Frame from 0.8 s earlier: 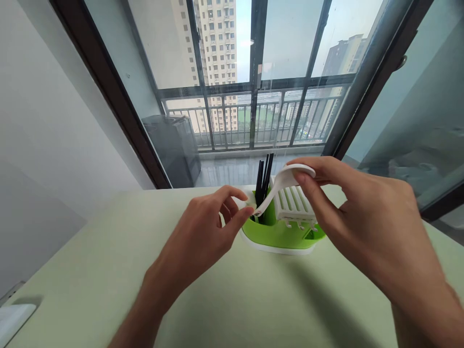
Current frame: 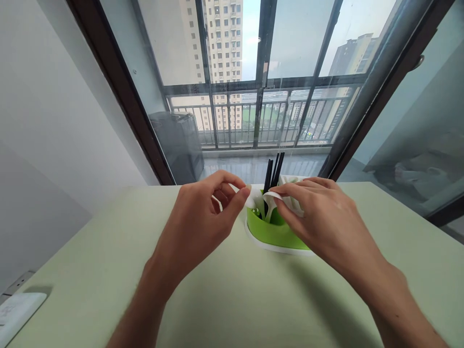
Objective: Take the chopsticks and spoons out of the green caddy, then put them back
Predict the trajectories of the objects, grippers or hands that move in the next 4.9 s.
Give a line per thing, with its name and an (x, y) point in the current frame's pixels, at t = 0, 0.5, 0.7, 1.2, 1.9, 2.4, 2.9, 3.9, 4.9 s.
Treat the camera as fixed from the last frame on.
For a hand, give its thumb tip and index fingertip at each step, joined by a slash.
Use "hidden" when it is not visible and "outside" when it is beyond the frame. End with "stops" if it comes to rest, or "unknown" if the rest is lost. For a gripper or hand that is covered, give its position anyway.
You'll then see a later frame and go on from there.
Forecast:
white soup spoon: (271, 203) (263, 206) (260, 209) (263, 214) (261, 212) (260, 213) (261, 212) (272, 211) (272, 211)
left hand: (257, 191)/(248, 196) (258, 193)/(251, 200) (257, 193)/(250, 200) (263, 195)/(255, 200) stops
right hand: (280, 197)/(273, 196) (268, 201)/(265, 204) (266, 205)/(264, 211) (271, 210)/(271, 215) (269, 210)/(267, 210) (267, 213)/(266, 213) (264, 213)/(264, 212) (269, 213)/(266, 210) (285, 193)/(281, 187)

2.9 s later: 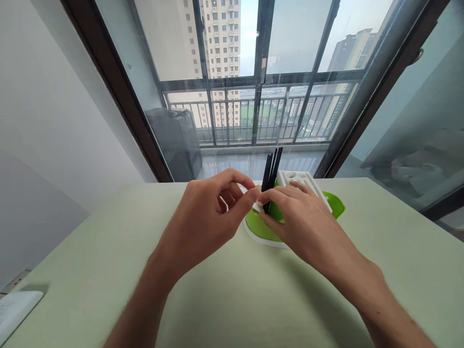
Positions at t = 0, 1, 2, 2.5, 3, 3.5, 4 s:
white soup spoon: (257, 207) (269, 205) stops
green and white utensil caddy: (290, 216) (290, 216) (289, 215) (303, 204) (318, 198) (324, 196) (324, 196)
left hand: (260, 192)/(255, 197) (258, 190)/(252, 197) (259, 192)/(253, 197) (254, 231)/(254, 224) (230, 254)/(235, 230) (232, 241)/(233, 209) (263, 243)/(254, 222)
right hand: (262, 210)/(262, 208) (267, 209)/(264, 206) (283, 189)/(278, 183) (304, 180)/(300, 176) (327, 171)/(325, 170) (307, 194)/(313, 196) (269, 237)/(287, 247)

